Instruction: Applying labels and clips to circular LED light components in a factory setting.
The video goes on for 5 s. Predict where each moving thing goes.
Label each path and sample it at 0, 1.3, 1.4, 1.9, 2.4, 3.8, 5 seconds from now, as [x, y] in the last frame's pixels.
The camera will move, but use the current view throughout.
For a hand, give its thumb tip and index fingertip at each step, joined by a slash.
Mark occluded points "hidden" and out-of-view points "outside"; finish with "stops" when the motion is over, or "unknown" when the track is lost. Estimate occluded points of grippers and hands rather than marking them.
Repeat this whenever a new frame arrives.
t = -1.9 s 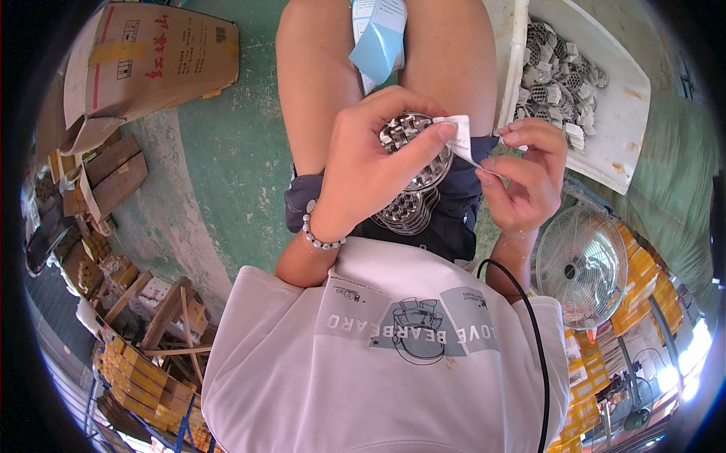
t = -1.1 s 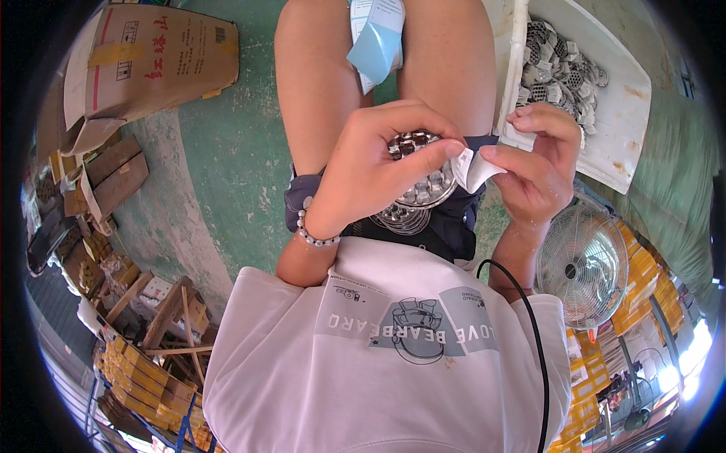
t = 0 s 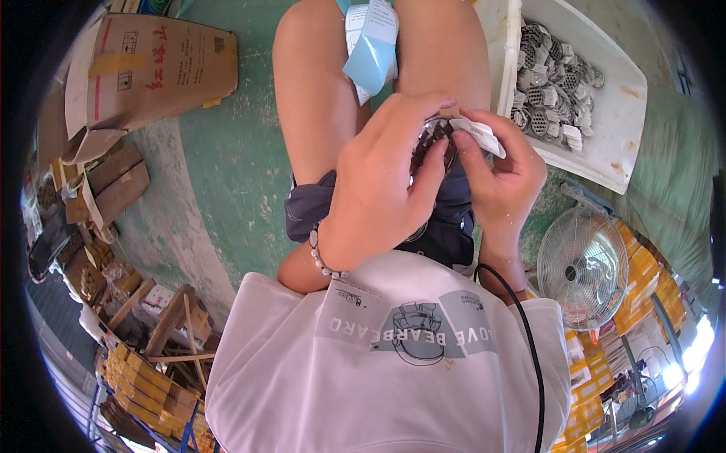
perforated metal disc with white label: [432, 147] [435, 121] [426, 132] [419, 145] [417, 140] [423, 143] [436, 129]
left hand: [434, 141]/[447, 103] [444, 135]/[441, 86] [445, 140]/[442, 87] [438, 152]/[449, 100] [427, 140]/[439, 111] [428, 139]/[440, 113] [437, 147]/[449, 109]
right hand: [454, 137]/[466, 110] [458, 118]/[456, 110] [447, 120]/[447, 112] [428, 132]/[427, 120] [440, 136]/[435, 132] [458, 142]/[457, 130] [447, 139]/[459, 117]

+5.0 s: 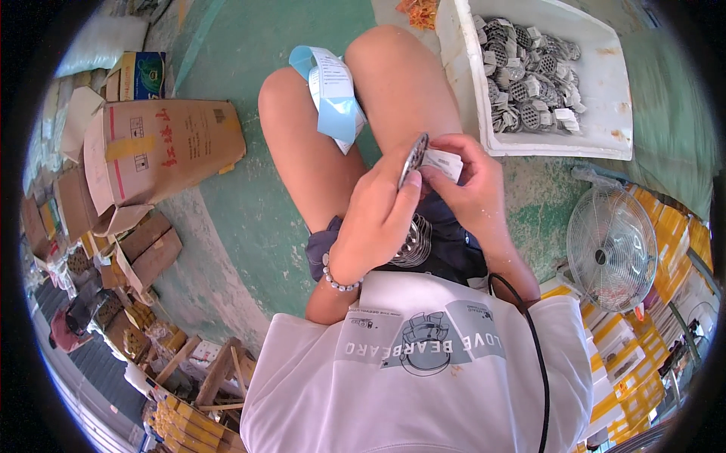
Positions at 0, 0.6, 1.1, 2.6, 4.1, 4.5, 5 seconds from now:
perforated metal disc with white label: [414, 160] [461, 159] [563, 118] [530, 109] hidden hidden hidden
stack of perforated metal discs: [414, 241] [413, 237] [410, 237] [402, 242] [286, 283] [273, 276] hidden
roll of white labels on blue backing: [332, 93] [332, 93] [332, 93] [332, 93] [323, 101] [338, 86] [377, 34]
left hand: [415, 177]/[419, 138] [418, 230]/[409, 169] [420, 263]/[403, 207] [409, 259]/[398, 217] [285, 318]/[282, 250] [272, 294]/[261, 248] [368, 246]/[377, 241]
right hand: [428, 166]/[434, 141] [467, 142]/[465, 136] [577, 126]/[582, 125] [550, 92]/[545, 93] [349, 139]/[344, 77] [345, 90]/[363, 48] [408, 9]/outside

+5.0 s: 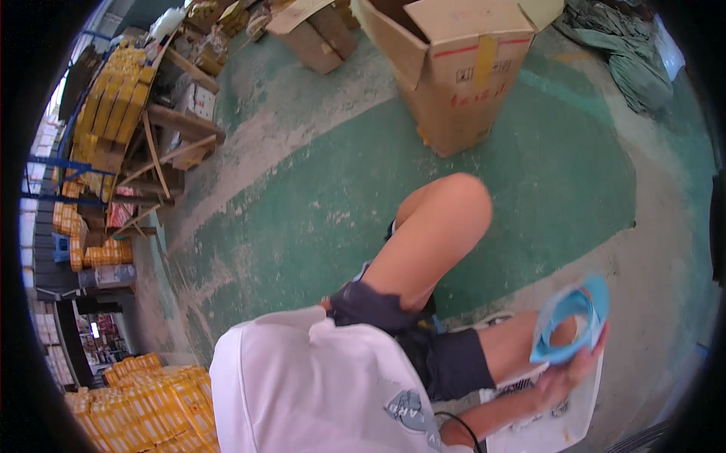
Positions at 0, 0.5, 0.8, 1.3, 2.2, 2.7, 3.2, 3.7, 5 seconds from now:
roll of white labels on blue backing: [571, 322] [587, 321] [561, 327] [577, 293] [502, 362] [515, 354] [553, 230] [503, 324] [501, 230]
white foam box of labeled discs: [544, 408] [544, 408] [544, 408] [544, 408] [544, 408] [545, 392] [520, 374] [513, 374] [511, 231]
blue plastic stool: hidden [406, 269] [413, 278] [359, 158] stops
left hand: [365, 289]/[372, 297] [348, 242]/[354, 250] [350, 235]/[356, 243] [318, 216]/[324, 225] [366, 141]/[365, 149] [399, 148]/[397, 154] [361, 103]/[361, 110] [347, 98]/[348, 104] [326, 124]/[327, 129]
right hand: [586, 350]/[604, 323] [594, 347]/[604, 338] [576, 342]/[588, 333] [594, 306]/[602, 306] [502, 356]/[499, 356] [505, 361]/[507, 371] [541, 232]/[548, 239] [504, 314]/[513, 319] [511, 247]/[520, 247]

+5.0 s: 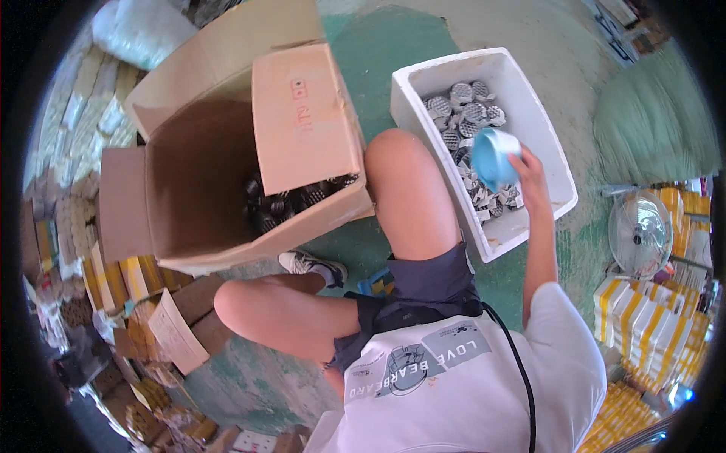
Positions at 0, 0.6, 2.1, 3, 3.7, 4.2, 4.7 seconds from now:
stack of perforated metal discs: hidden hidden [196, 152] [177, 162] [292, 317] [347, 300] [346, 300]
roll of white labels on blue backing: [495, 157] hidden [327, 57] [319, 197] [318, 233] stops
tall cardboard box with red print: [250, 164] [250, 164] [264, 132] [213, 155] [195, 242] stops
strip of blue backing paper: hidden hidden hidden hidden hidden [278, 205] [313, 142]
left hand: [323, 316]/[327, 315] [333, 335]/[338, 334] [205, 173]/[188, 153] [194, 159]/[161, 158] [319, 321]/[270, 292] [366, 313]/[326, 265] [368, 312]/[333, 266]
right hand: [511, 152]/[504, 142] [474, 194]/[468, 194] [315, 88]/[325, 79] [328, 176]/[326, 181] [339, 249]/[340, 237] [351, 245]/[350, 224] [313, 151]/[311, 138]

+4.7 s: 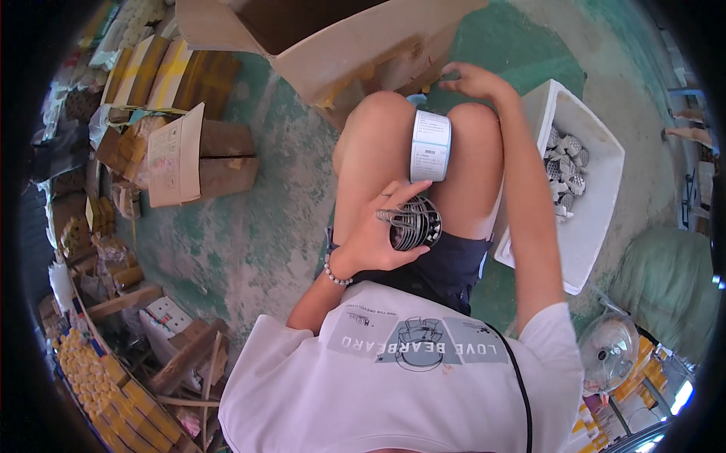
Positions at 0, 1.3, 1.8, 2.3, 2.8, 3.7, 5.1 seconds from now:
stack of perforated metal discs: [414, 223] [403, 274] [387, 230] [393, 235] [396, 237] [458, 277] [451, 275]
roll of white labels on blue backing: [430, 145] [427, 148] [430, 154] [432, 152] [434, 152] [428, 141] [447, 137]
left hand: [423, 248]/[429, 183] [408, 304]/[428, 250] [385, 261]/[414, 200] [388, 265]/[412, 198] [395, 273]/[417, 202] [435, 295]/[482, 274] [436, 168]/[437, 141]
right hand: [443, 84]/[444, 73] [442, 203]/[428, 181] [441, 226]/[427, 207] [435, 233]/[430, 217] [437, 186]/[443, 155] [442, 176]/[442, 158] [454, 167]/[459, 152]

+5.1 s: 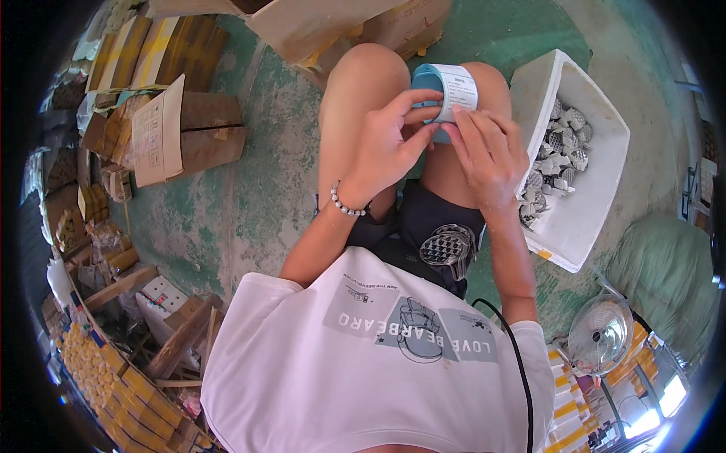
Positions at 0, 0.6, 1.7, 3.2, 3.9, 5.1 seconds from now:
white adhesive label: [458, 91] [457, 91] [456, 92] [458, 96] [459, 115] [525, 131]
left hand: [433, 129]/[434, 100] [433, 128]/[436, 101] [429, 131]/[439, 105] [442, 139]/[439, 125] [426, 143]/[421, 142] [449, 112]/[431, 42]
right hand: [453, 129]/[459, 111] [454, 128]/[456, 114] [451, 128]/[454, 117] [469, 132]/[472, 125] [482, 118]/[484, 111] [545, 142]/[540, 136]

